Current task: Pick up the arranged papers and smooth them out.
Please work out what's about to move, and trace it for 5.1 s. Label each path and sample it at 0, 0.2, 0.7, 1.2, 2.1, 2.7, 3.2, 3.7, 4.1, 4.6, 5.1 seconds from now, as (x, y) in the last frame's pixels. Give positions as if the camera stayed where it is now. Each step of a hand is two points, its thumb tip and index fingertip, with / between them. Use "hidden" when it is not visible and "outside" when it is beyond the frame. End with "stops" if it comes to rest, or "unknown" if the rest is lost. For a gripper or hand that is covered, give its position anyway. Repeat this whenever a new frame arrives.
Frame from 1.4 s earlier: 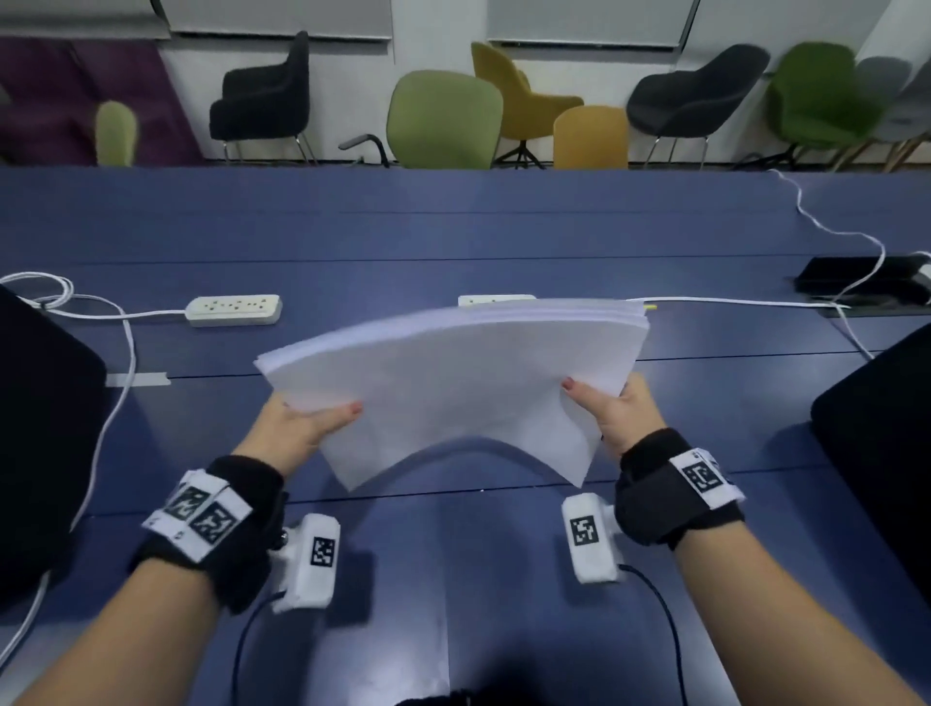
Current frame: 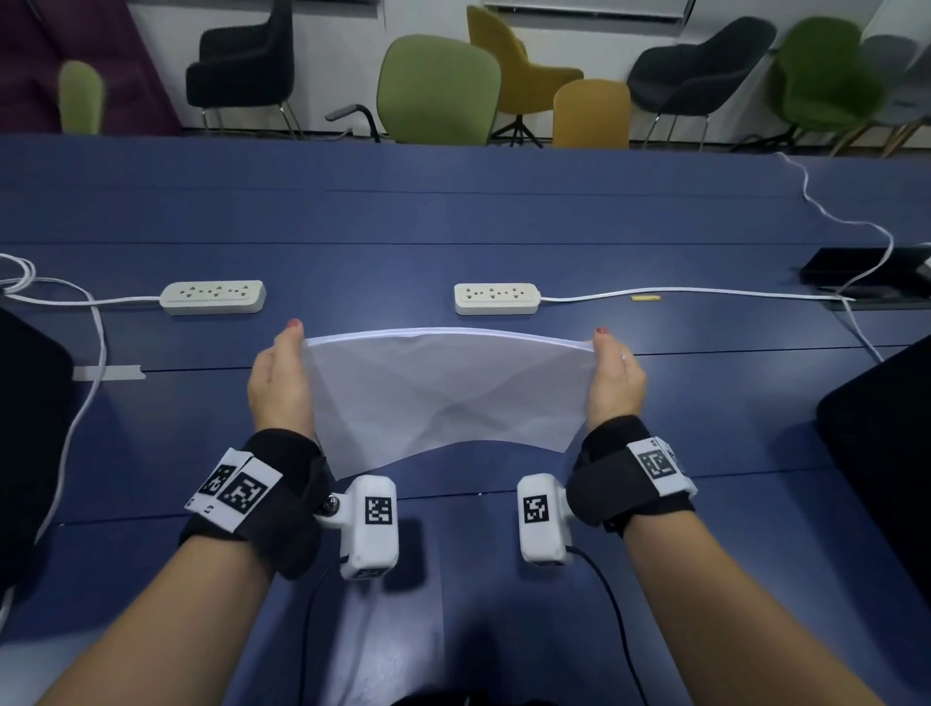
stack of white papers: (451, 390) (451, 396) (455, 388) (453, 387) (453, 384) (453, 343) (464, 296) (451, 356) (447, 361) (450, 351) (451, 359)
left hand: (302, 320)/(312, 342) (305, 327)/(310, 345) (307, 325)/(317, 340) (357, 397)/(323, 352) (354, 423)/(351, 419) (386, 434)/(391, 422) (356, 377)/(354, 333) (388, 380)/(383, 358) (381, 350)/(347, 309) (392, 336)/(360, 300) (369, 343)/(356, 314)
right hand: (595, 327)/(591, 364) (594, 327)/(580, 348) (589, 324)/(582, 338) (561, 353)/(574, 343) (548, 425)/(550, 410) (517, 368)/(530, 355) (522, 339)/(521, 314) (505, 387)/(508, 367) (509, 364)/(532, 331) (520, 336)/(535, 303) (532, 340)/(547, 299)

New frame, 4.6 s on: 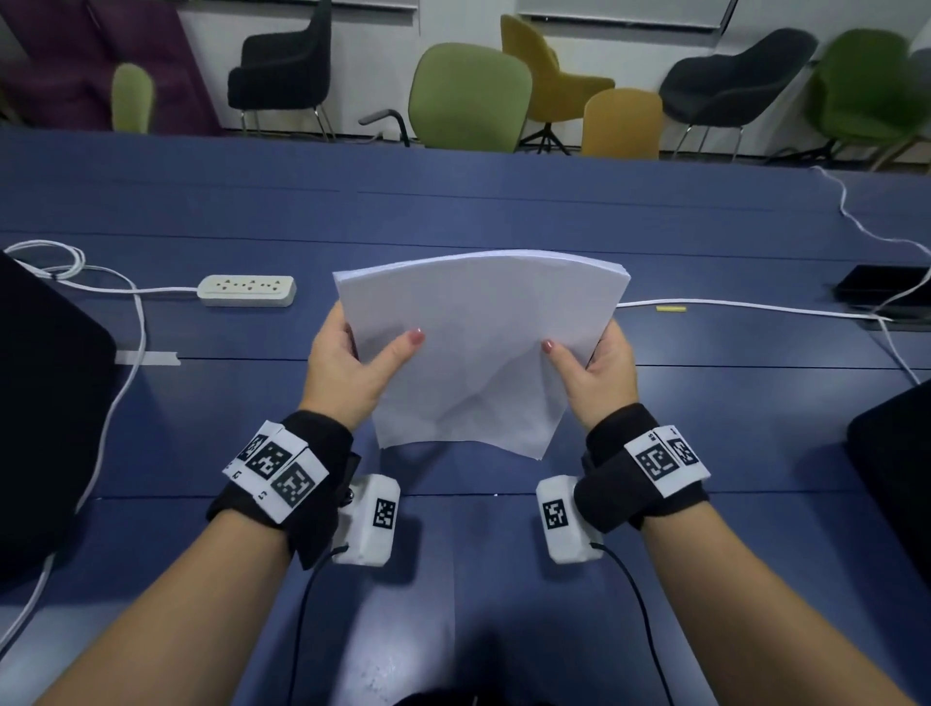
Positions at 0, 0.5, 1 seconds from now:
stack of white papers: (476, 351) (476, 359) (469, 402)
left hand: (421, 333)/(392, 297) (397, 339)/(386, 311) (382, 387)/(379, 374)
right hand: (544, 340)/(561, 307) (556, 343)/(574, 304) (549, 410)/(550, 371)

